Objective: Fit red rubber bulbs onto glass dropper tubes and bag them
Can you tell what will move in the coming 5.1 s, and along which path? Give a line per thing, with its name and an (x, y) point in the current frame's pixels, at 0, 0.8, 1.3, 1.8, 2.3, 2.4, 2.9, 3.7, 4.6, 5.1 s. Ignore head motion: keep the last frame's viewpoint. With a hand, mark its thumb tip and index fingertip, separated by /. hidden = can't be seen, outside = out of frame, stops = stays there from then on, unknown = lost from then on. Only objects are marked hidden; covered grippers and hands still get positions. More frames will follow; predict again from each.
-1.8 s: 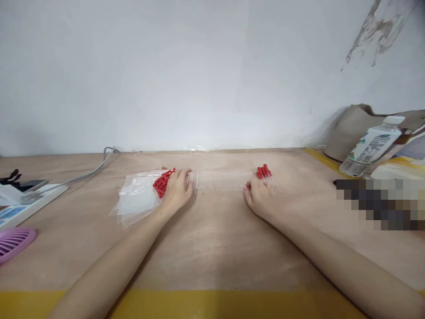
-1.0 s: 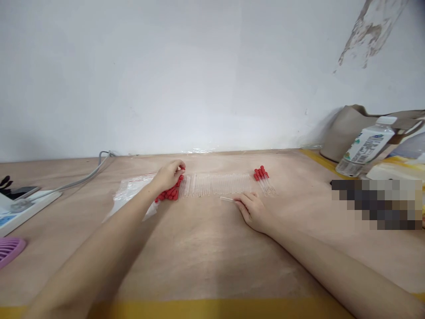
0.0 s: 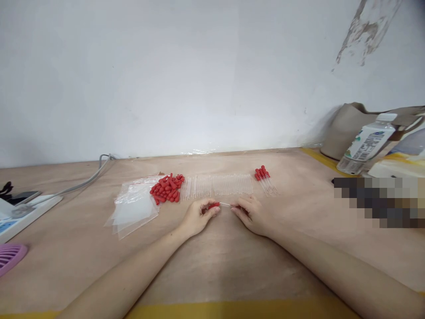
red rubber bulb: (214, 205) (216, 211) (216, 212) (216, 214) (218, 215) (217, 214) (248, 166) (258, 171) stops
clear glass dropper tube: (228, 206) (228, 209) (229, 210) (227, 213) (228, 214) (228, 213) (255, 176) (263, 181) hidden hidden
left hand: (219, 208)/(220, 207) (222, 215)/(223, 213) (221, 215)/(223, 213) (222, 216)/(224, 215) (221, 218)/(225, 216) (221, 216)/(224, 214) (215, 211)/(215, 195) (216, 211)/(218, 212) (213, 209)/(214, 208) (178, 194)/(176, 195)
right hand: (235, 208)/(233, 210) (236, 210)/(232, 211) (237, 212)/(232, 214) (232, 214)/(230, 216) (232, 215)/(232, 221) (230, 213)/(232, 220) (254, 180)/(256, 186) (262, 178)/(267, 184) (258, 187)/(259, 192) (249, 198)/(252, 201)

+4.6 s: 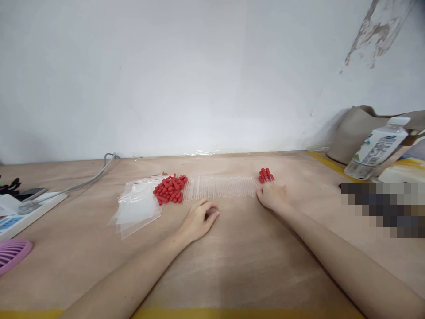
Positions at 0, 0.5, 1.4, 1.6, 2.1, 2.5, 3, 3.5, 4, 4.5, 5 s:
red rubber bulb: hidden hidden (215, 211) (216, 213) (220, 208) (220, 209) (220, 214) (222, 217) (222, 218) (228, 201) (258, 177)
clear glass dropper tube: hidden (248, 196) (242, 203) (238, 207) (233, 210) (233, 211) (233, 214) (235, 215) (233, 218) (240, 206) (263, 185)
left hand: (216, 211)/(217, 210) (181, 194)/(179, 196) (210, 211)/(213, 209) (218, 215)/(221, 213) (220, 211)/(222, 210) (221, 213)/(223, 212) (223, 217)/(224, 217) (225, 220)/(226, 221) (225, 221)/(227, 222) (220, 214)/(221, 200) (219, 215)/(222, 208)
right hand: (262, 190)/(263, 194) (253, 201)/(256, 204) (251, 205)/(245, 205) (247, 209)/(242, 211) (242, 213)/(239, 215) (241, 214)/(238, 216) (240, 216)/(236, 217) (241, 216)/(238, 219) (236, 217)/(240, 226) (245, 205)/(244, 208) (262, 182)/(265, 189)

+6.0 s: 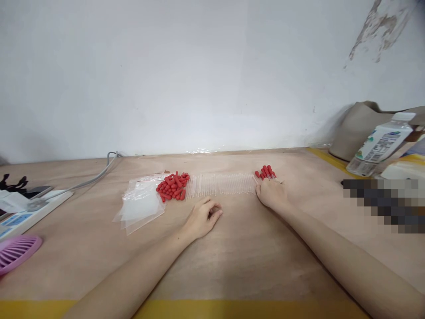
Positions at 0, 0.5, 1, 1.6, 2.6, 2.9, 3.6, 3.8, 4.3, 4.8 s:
red rubber bulb: hidden hidden (205, 199) (220, 210) (223, 216) (223, 217) (223, 219) (225, 219) (251, 168) (258, 174)
clear glass dropper tube: hidden (245, 194) (245, 198) (235, 208) (234, 215) (234, 216) (232, 219) (233, 219) (259, 178) (264, 182)
left hand: (221, 211)/(222, 211) (184, 195)/(181, 196) (200, 200)/(201, 202) (220, 211)/(223, 212) (225, 217)/(228, 219) (226, 219)/(228, 220) (226, 222)/(229, 221) (228, 222)/(230, 221) (218, 211)/(220, 200) (219, 211)/(222, 205)
right hand: (260, 183)/(262, 186) (254, 199)/(247, 196) (254, 200)/(251, 203) (244, 210)/(239, 210) (240, 214)/(235, 216) (241, 214)/(237, 217) (236, 217)/(240, 228) (236, 216)/(239, 228) (257, 179)/(262, 187) (262, 180)/(268, 186)

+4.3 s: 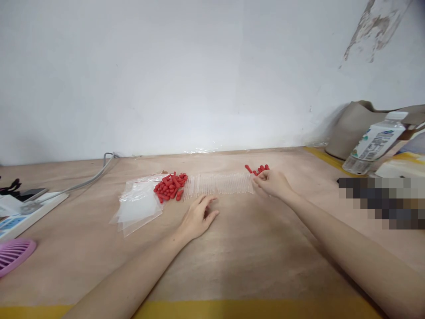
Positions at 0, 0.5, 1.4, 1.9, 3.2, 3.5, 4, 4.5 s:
red rubber bulb: (248, 168) (256, 174) stops
red rubber bulb: hidden hidden hidden hidden (218, 206) (220, 212) (219, 212) (218, 215)
clear glass dropper tube: hidden hidden hidden (242, 189) (230, 207) (231, 212) stops
left hand: (216, 211)/(218, 200) (217, 211)/(220, 206) (202, 200)/(201, 200) (180, 189)/(182, 186) (221, 209)/(223, 208) (222, 213)/(225, 214) (224, 216)/(224, 214) (224, 218)/(225, 218)
right hand: (255, 179)/(260, 187) (260, 180)/(266, 185) (255, 183)/(257, 187) (251, 196)/(244, 190) (238, 211)/(233, 211) (238, 213)/(233, 215) (241, 213)/(236, 212) (240, 215)/(236, 217)

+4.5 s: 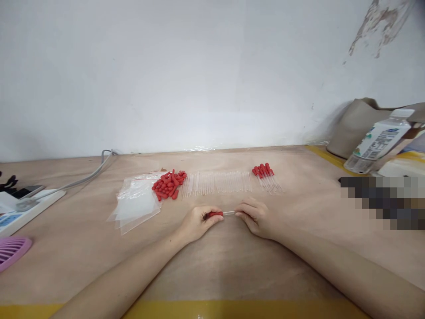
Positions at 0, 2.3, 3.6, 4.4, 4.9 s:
clear glass dropper tube: hidden hidden (237, 197) (226, 207) (228, 213)
left hand: (223, 217)/(224, 216) (219, 211)/(220, 210) (206, 206)/(210, 203) (216, 208)/(217, 207) (219, 215)/(221, 217)

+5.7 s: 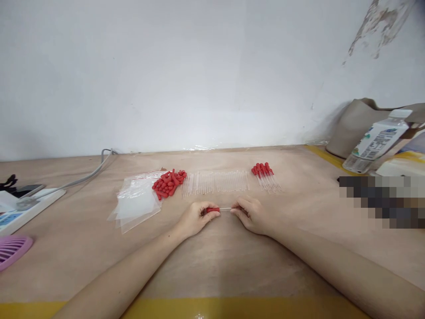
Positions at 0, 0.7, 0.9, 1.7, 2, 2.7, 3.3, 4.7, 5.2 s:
red rubber bulb: (214, 210) (213, 211) (213, 209) (258, 168) (258, 169) hidden hidden hidden hidden
clear glass dropper tube: (227, 209) (225, 210) (225, 209) (264, 176) (264, 178) hidden hidden hidden hidden
red rubber bulb: hidden hidden hidden hidden hidden hidden hidden (198, 201) (213, 202)
left hand: (219, 213)/(220, 212) (219, 213)/(220, 213) (218, 213)/(218, 205) (216, 212)/(217, 208) (216, 212)/(217, 209) (217, 211)/(217, 208) (178, 180)/(173, 176) (205, 206)/(208, 194) (218, 207)/(220, 202)
right hand: (234, 209)/(234, 212) (227, 209)/(229, 215) (229, 209)/(232, 215) (262, 174)/(265, 179) (258, 174)/(265, 181) (250, 182)/(252, 184) (240, 201)/(242, 204) (233, 207)/(234, 204) (236, 202)/(236, 205)

